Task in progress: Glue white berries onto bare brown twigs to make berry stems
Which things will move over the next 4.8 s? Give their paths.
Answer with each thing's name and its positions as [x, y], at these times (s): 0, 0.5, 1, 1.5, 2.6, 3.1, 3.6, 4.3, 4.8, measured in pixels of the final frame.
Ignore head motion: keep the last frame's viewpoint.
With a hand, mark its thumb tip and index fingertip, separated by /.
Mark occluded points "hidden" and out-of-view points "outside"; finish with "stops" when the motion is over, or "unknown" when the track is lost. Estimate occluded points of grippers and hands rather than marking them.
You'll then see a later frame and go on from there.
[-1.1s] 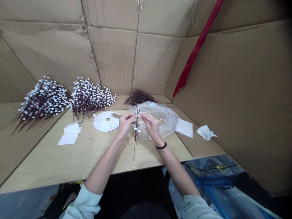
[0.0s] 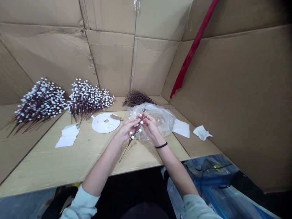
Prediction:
brown twig with white berries: [135, 132] [135, 132] [134, 133] [133, 133] [129, 132] [128, 133] [129, 133] [127, 132] [125, 134]
left hand: [141, 120]/[142, 119] [142, 121]/[142, 120] [141, 122]/[141, 121] [141, 122]/[141, 121] [137, 119]/[136, 120] [137, 119]/[135, 120] [138, 121]/[136, 120] [133, 117]/[132, 114] [133, 117]/[130, 113]
right hand: [142, 118]/[141, 114] [141, 119]/[140, 115] [141, 121]/[139, 118] [140, 122]/[140, 118] [153, 122]/[151, 121] [145, 121]/[143, 121] [141, 118]/[139, 118] [141, 119]/[140, 119] [138, 118]/[137, 116]

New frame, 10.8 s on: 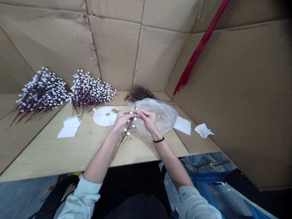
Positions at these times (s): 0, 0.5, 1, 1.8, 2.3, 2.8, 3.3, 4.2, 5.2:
brown twig with white berries: [127, 130] [127, 129] [127, 130] [125, 127] [124, 130] [123, 130] [123, 129] stops
left hand: [137, 116]/[134, 115] [137, 116]/[134, 115] [137, 115]/[134, 114] [135, 112]/[134, 109] [132, 109]/[131, 108] [132, 109]/[131, 108] [130, 106]/[130, 107] [130, 107]/[131, 107] [131, 108]/[131, 108]
right hand: [138, 113]/[136, 113] [138, 113]/[137, 113] [138, 113]/[136, 113] [141, 110]/[138, 110] [143, 115]/[139, 114] [141, 113]/[139, 113] [145, 116]/[143, 117] [134, 102]/[132, 99] [134, 105]/[130, 102]

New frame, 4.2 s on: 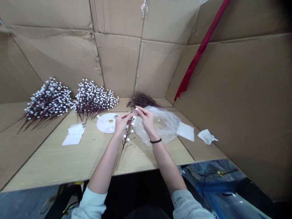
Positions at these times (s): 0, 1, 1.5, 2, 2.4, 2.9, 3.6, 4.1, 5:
left hand: [134, 115]/[134, 114] [134, 116]/[135, 115] [134, 116]/[135, 117] [134, 116]/[135, 116] [135, 116]/[136, 115] [137, 119]/[137, 120] [136, 119]/[136, 121] [135, 119]/[136, 120] [119, 109]/[118, 109]
right hand: [138, 110]/[135, 107] [137, 112]/[134, 110] [137, 113]/[133, 112] [137, 114]/[132, 112] [138, 113]/[134, 111] [141, 112]/[140, 110] [136, 116]/[134, 115] [137, 115]/[134, 114] [124, 149]/[126, 157]

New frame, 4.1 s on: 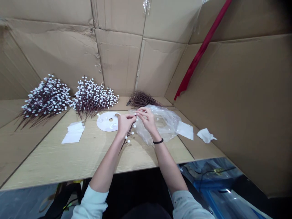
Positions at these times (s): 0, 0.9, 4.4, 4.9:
brown twig with white berries: [126, 137] [124, 129] hidden hidden
left hand: [136, 117]/[136, 118] [120, 106]/[119, 107] [129, 118]/[136, 118] [131, 117]/[140, 116]
right hand: [138, 113]/[135, 112] [125, 147]/[126, 154] unknown

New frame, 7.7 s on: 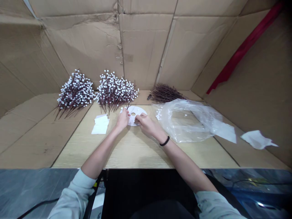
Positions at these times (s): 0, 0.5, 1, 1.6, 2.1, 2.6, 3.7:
bare brown twig: [129, 103] [129, 103] [129, 103] [134, 93] [139, 96] [143, 97] [144, 96]
brown cardboard glue applicator strip: [136, 120] [136, 119] [143, 113] [149, 106] [150, 106] stops
right hand: [139, 121]/[136, 122] [139, 121]/[136, 121] [144, 113]/[143, 112] [152, 107]/[154, 105] [154, 107]/[155, 103] [153, 107]/[154, 103] [155, 107]/[156, 102]

